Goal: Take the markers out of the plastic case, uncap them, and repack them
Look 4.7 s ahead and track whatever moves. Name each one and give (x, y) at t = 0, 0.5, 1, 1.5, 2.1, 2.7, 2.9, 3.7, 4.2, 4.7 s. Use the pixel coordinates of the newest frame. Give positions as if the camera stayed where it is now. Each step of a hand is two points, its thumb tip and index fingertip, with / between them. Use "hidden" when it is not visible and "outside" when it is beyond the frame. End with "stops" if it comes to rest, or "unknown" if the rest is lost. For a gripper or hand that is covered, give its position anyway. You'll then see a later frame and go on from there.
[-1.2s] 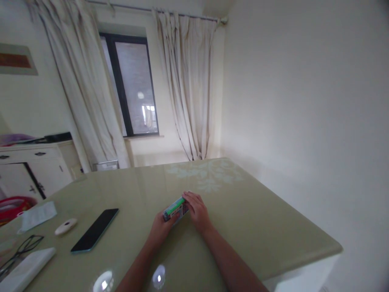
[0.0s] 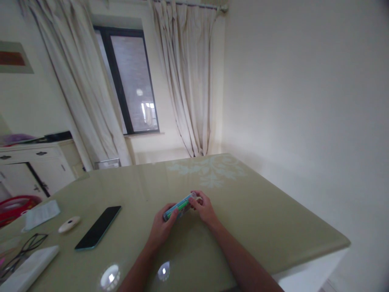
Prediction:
clear plastic marker case: (180, 208) (182, 208) (186, 211) (190, 211) (219, 199) (227, 196) (227, 196) (206, 203) (182, 217) (182, 213)
left hand: (178, 209)/(180, 207) (185, 216)/(183, 203) (187, 231)/(181, 202) (186, 228)/(186, 209) (183, 219)/(184, 209) (183, 218)/(185, 214) (182, 213)/(178, 224) (186, 221)/(184, 212) (191, 236)/(184, 207) (183, 219)/(186, 203)
right hand: (189, 198)/(190, 193) (193, 194)/(193, 193) (200, 196)/(201, 192) (192, 203)/(193, 193) (215, 195)/(213, 196) (191, 209)/(189, 210) (192, 210)/(190, 211) (208, 195)/(208, 192) (190, 209)/(186, 207) (189, 212)/(186, 202)

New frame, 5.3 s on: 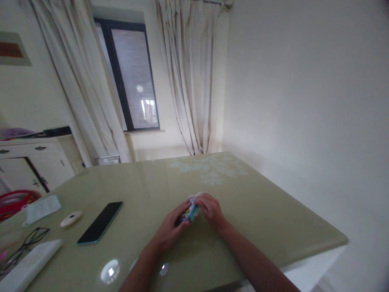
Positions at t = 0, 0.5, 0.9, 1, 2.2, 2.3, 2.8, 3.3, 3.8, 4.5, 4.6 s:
clear plastic marker case: (189, 211) (188, 204) (189, 204) (189, 205) (204, 208) stops
light blue and yellow markers: hidden hidden hidden hidden (187, 213) (187, 213) (187, 212) (193, 202) (169, 199) (156, 211) (156, 211)
left hand: (188, 219)/(191, 202) (178, 208)/(186, 203) (177, 207)/(186, 202) (176, 205)/(184, 201) (188, 228)/(188, 209) (188, 228)/(187, 207) (189, 227)/(185, 204) (188, 226)/(184, 204) (167, 207)/(168, 201) (193, 228)/(191, 213) (194, 229)/(192, 215)
right hand: (196, 202)/(190, 203) (201, 195)/(195, 192) (200, 194)/(198, 189) (200, 194)/(199, 187) (186, 197)/(184, 200) (186, 197)/(185, 200) (184, 196)/(185, 196) (196, 180)/(196, 190) (191, 182)/(188, 187) (188, 193)/(190, 200) (187, 193)/(190, 199)

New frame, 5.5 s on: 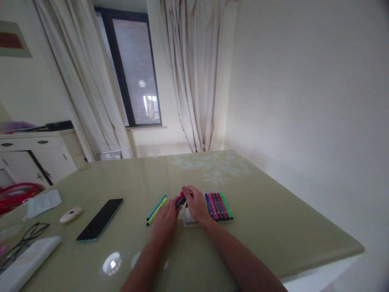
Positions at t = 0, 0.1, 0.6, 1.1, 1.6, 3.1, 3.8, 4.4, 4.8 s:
dark blue marker: (208, 205) hidden hidden hidden hidden hidden (213, 197) (168, 199) (168, 203)
pink marker: (212, 206) hidden hidden hidden hidden hidden (214, 201) (171, 198) (167, 203)
orange marker: (202, 214) (202, 214) (202, 214) (202, 214) (204, 210) (161, 204) (162, 209) stops
black marker: hidden hidden hidden hidden (206, 211) hidden (153, 213) stops
magenta and dark green markers: (181, 200) (170, 196) (155, 204) (149, 208) stops
left hand: (177, 207)/(178, 199) (168, 204)/(167, 199) (161, 207)/(157, 199) (189, 221)/(190, 206) (193, 224)/(192, 212) (167, 208)/(168, 201) (190, 221)/(189, 207) (166, 206)/(167, 197) (171, 208)/(172, 201)
right hand: (185, 186)/(184, 195) (195, 181)/(190, 187) (194, 191)/(197, 196) (193, 189)/(197, 196) (196, 183)/(203, 194) (200, 188)/(203, 194) (218, 172)/(218, 185) (203, 177)/(199, 184) (205, 185)/(208, 192)

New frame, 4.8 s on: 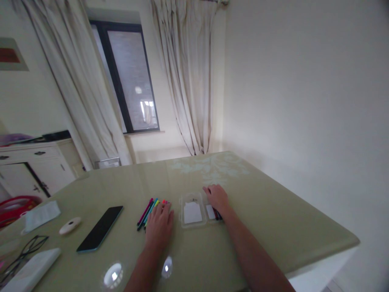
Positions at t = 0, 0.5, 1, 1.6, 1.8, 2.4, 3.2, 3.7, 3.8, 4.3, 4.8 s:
bright green marker: (224, 205) (224, 205) (224, 205) (224, 205) hidden hidden (226, 211) (197, 214) (190, 214) (167, 213) (172, 212)
dark red marker: (220, 205) (220, 205) (220, 205) (220, 205) hidden hidden (223, 211) (192, 214) (188, 212) (165, 211) (168, 212)
pink marker: (167, 208) (162, 214) stops
maroon and navy markers: hidden (218, 214) (214, 204) (178, 201) (144, 203) (139, 216) stops
left hand: (171, 213)/(172, 206) (191, 226)/(189, 216) (193, 227)/(190, 215) (173, 210)/(172, 202) (146, 208)/(142, 205) (164, 210)/(164, 203) (191, 226)/(193, 220) (193, 223)/(189, 207) (188, 218)/(188, 206) (166, 213)/(164, 206) (173, 215)/(172, 207)
right hand: (204, 188)/(207, 195) (204, 186)/(208, 193) (214, 175)/(216, 187) (197, 182)/(194, 194) (211, 181)/(212, 189) (211, 187)/(213, 192) (211, 177)/(220, 188) (197, 183)/(200, 197) (190, 187)/(194, 201) (186, 192)/(185, 201) (188, 195)/(190, 200)

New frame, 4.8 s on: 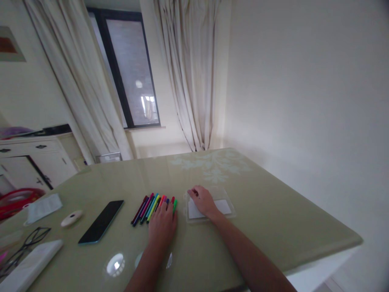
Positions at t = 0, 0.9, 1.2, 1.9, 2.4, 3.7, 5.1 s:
clear plastic marker case: (210, 204) (220, 198) (232, 197) (228, 194) stops
bright green marker: (174, 209) (174, 209) (170, 206) (179, 207) (189, 225) (186, 222) (186, 222)
dark red marker: (171, 207) (171, 207) (171, 207) (171, 207) (171, 207) (180, 205) (184, 217)
dark blue marker: (167, 209) (167, 209) (167, 209) (167, 209) (167, 209) (167, 209) (186, 209)
green marker cap: hidden hidden hidden (207, 181) (199, 193) (197, 189) (197, 189)
left hand: (174, 210)/(173, 202) (172, 195)/(172, 196) (171, 198)/(167, 202) (180, 205)/(182, 206) (183, 210)/(181, 212) (180, 204)/(181, 208) (184, 209)/(187, 213)
right hand: (189, 191)/(191, 195) (208, 191)/(207, 184) (225, 186)/(218, 180) (206, 184)/(200, 185) (202, 193)/(198, 194) (200, 189)/(197, 191) (190, 205)/(191, 205)

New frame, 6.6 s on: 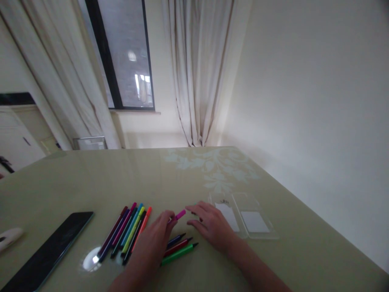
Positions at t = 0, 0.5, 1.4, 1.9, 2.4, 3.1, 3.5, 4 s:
bright green marker: (179, 253) (179, 253) (189, 264) (187, 270) stops
dark red marker: (176, 248) (176, 248) (182, 261) (180, 266) stops
dark blue marker: (172, 242) (172, 242) (177, 256) (173, 263) stops
pink marker: (174, 220) (181, 227) (178, 250) (178, 253) stops
orange marker: (143, 227) (143, 227) (143, 227) (146, 219) (163, 218) (173, 228) (166, 245) (163, 254)
black marker: (135, 238) (135, 238) (135, 238) (135, 238) (135, 238) (135, 238) (135, 238) (144, 225)
pink marker cap: (182, 213) (188, 224) (191, 208) stops
orange marker cap: (150, 211) (150, 211) (150, 211) (149, 210) (169, 211) (191, 218) (193, 212) (191, 210)
left hand: (172, 219)/(173, 222) (180, 228)/(182, 233) (186, 275)/(184, 250) (153, 218)/(148, 216) (163, 216)/(161, 225) (174, 223)/(176, 232) (174, 234)/(171, 240) (147, 219)/(142, 221)
right hand: (190, 220)/(187, 210) (186, 227)/(184, 228) (191, 208)/(191, 210) (195, 204)/(191, 205) (197, 215)/(195, 218) (190, 221)/(185, 220) (194, 209)/(191, 209) (193, 207)/(192, 207)

